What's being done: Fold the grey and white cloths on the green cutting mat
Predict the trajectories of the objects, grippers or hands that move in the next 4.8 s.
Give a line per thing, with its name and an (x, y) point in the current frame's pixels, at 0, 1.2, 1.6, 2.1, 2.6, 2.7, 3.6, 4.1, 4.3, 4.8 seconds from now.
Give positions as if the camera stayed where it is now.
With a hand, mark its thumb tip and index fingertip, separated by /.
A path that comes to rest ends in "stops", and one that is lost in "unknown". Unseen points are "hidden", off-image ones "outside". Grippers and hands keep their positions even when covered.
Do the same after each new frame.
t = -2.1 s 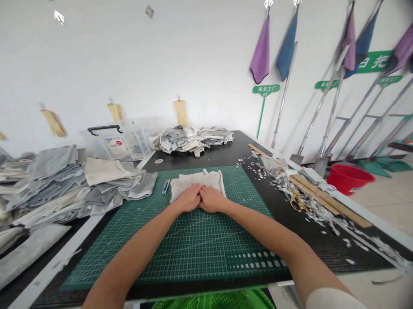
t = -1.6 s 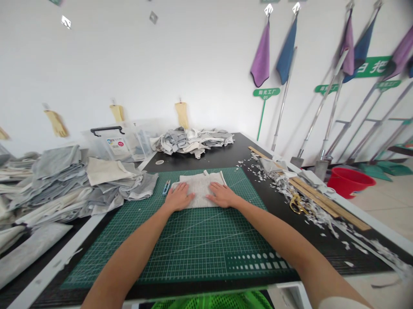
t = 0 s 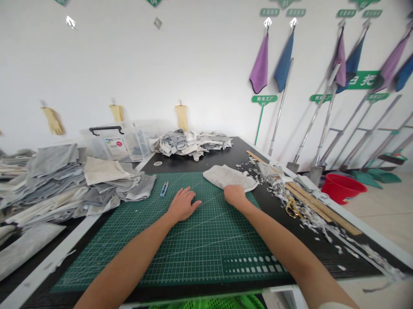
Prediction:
light grey cloth: (229, 179) (207, 207) (204, 213) (203, 220) (201, 217) (200, 215) (202, 215) stops
right hand: (225, 191)/(227, 192) (183, 244)/(195, 221) (184, 254)/(191, 227) (199, 212)/(206, 209) (208, 195)/(215, 189) (209, 194)/(217, 186) (212, 187)/(212, 180) (208, 194)/(208, 184) (208, 196)/(207, 184) (216, 188)/(210, 186)

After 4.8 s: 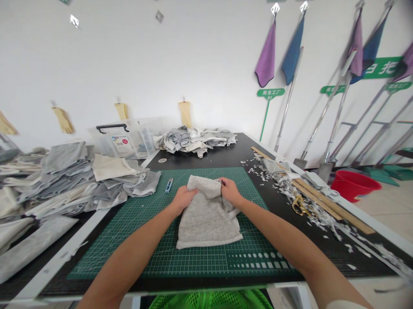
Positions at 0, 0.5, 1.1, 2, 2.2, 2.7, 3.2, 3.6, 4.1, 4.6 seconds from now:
light grey cloth: (208, 214) (207, 214) (205, 210) (211, 235) (211, 231) (208, 232) (200, 196) (155, 185) (85, 212) (14, 238)
left hand: (199, 191)/(200, 190) (198, 191)/(199, 191) (195, 189)/(199, 184) (202, 229)/(205, 216) (205, 212)/(198, 197) (220, 212)/(212, 214) (194, 188)/(193, 185) (146, 178)/(148, 174) unknown
right hand: (220, 185)/(214, 183) (218, 182)/(215, 176) (217, 190)/(212, 185) (231, 253)/(222, 241) (227, 245)/(220, 237) (225, 244)/(219, 236) (230, 245)/(219, 238) (227, 241)/(218, 232) stops

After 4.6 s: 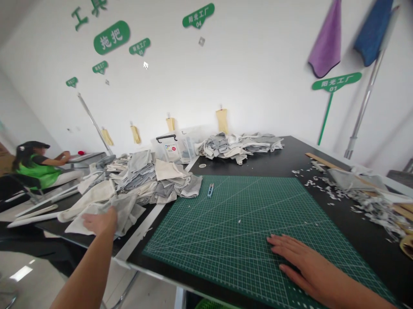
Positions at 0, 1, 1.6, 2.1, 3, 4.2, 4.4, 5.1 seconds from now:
light grey cloth: (117, 215) (115, 213) (128, 206) stops
white and grey two-sided cloth: hidden hidden hidden (238, 153) (238, 153) (229, 151) (231, 153) (240, 165)
left hand: (115, 204)/(88, 212) (145, 203)/(136, 202) (213, 190)/(214, 187) (227, 190)/(227, 186) (227, 190)/(229, 185) (224, 186)/(224, 178) (225, 184)/(219, 171) (217, 149)/(219, 146)
right hand: (286, 269)/(270, 252) (287, 269)/(271, 251) (290, 273)/(272, 250) (254, 211)/(248, 202) (237, 161)/(241, 155) (240, 129)/(234, 122) (237, 141)/(230, 130) (259, 121)/(254, 120)

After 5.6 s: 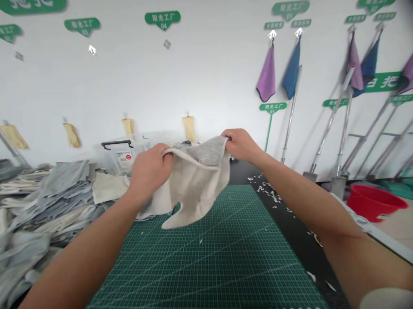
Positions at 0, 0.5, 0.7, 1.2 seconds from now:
white and grey two-sided cloth: (196, 180) (194, 177) (193, 182) (194, 203)
left hand: (169, 153)/(171, 153) (162, 149)/(162, 150) (167, 151)/(168, 153) (178, 163)/(179, 161)
right hand: (226, 141)/(223, 145) (225, 138)/(229, 148) (222, 144)/(221, 150) (225, 174)/(217, 175)

